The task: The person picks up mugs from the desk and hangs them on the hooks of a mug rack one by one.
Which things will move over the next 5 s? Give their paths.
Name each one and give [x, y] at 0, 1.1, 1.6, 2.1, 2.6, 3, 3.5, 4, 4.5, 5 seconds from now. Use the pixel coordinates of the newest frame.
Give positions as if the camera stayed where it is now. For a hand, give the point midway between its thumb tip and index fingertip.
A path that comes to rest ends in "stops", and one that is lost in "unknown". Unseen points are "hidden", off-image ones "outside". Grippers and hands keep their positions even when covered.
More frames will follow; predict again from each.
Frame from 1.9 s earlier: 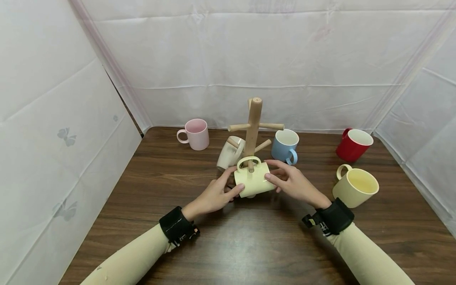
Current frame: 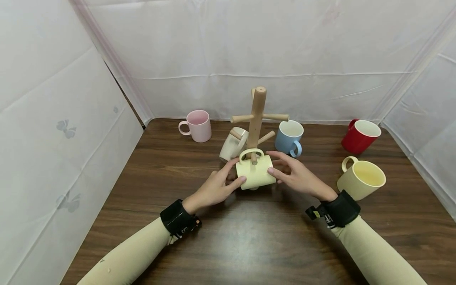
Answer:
left hand: [238, 169] [236, 169] [235, 169] [234, 166] [236, 148] [240, 146] stops
right hand: [264, 162] [265, 160] [266, 156] [269, 148] [268, 134] [267, 131] [265, 132] [265, 132] [265, 134] [268, 137]

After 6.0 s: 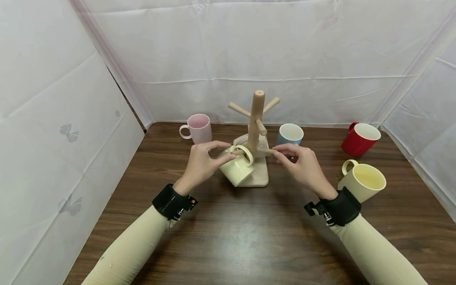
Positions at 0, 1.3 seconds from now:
right hand: [269, 153] [261, 165]

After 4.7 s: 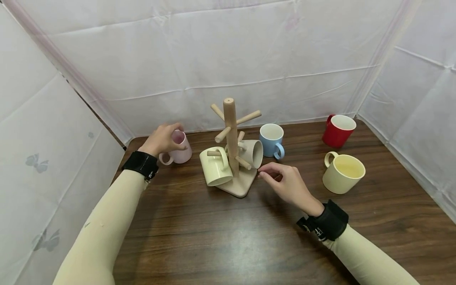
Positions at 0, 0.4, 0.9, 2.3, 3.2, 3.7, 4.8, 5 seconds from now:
pink mug: [180, 147] [177, 153] [177, 159] [194, 187] [215, 196] [233, 197] [244, 197] [244, 196]
left hand: [179, 139] [171, 142] [163, 147] [175, 175] [196, 183] [213, 182] [225, 184] [226, 182]
right hand: [254, 174] [253, 175] [252, 175] [246, 185] [240, 195] [245, 200] [252, 198] [253, 197]

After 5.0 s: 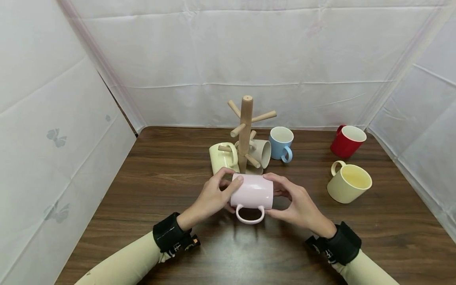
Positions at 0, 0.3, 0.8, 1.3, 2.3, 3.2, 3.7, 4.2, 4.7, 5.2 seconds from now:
pink mug: [252, 192] [257, 189] [260, 189] [260, 187] [260, 185] [261, 184] [259, 181] [257, 180] [254, 180] [251, 179]
left hand: [235, 178] [237, 181] [239, 193] [239, 190] [241, 184] [239, 172] [239, 177] [236, 178] [231, 184] [229, 183]
right hand: [260, 194] [265, 191] [268, 188] [268, 186] [269, 177] [268, 174] [267, 172] [265, 171] [263, 170] [260, 170]

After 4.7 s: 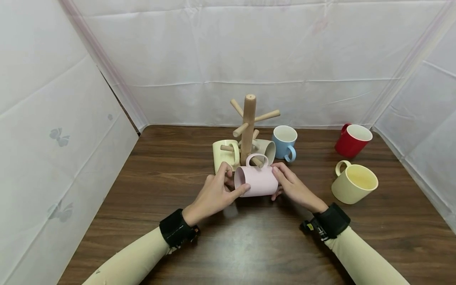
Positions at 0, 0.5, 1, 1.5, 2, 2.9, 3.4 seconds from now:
left hand: [233, 184] [232, 183] [232, 185] [233, 186] [235, 187] [225, 166] [227, 142]
right hand: [265, 170] [263, 170] [263, 169] [263, 170] [264, 172] [270, 155] [258, 137]

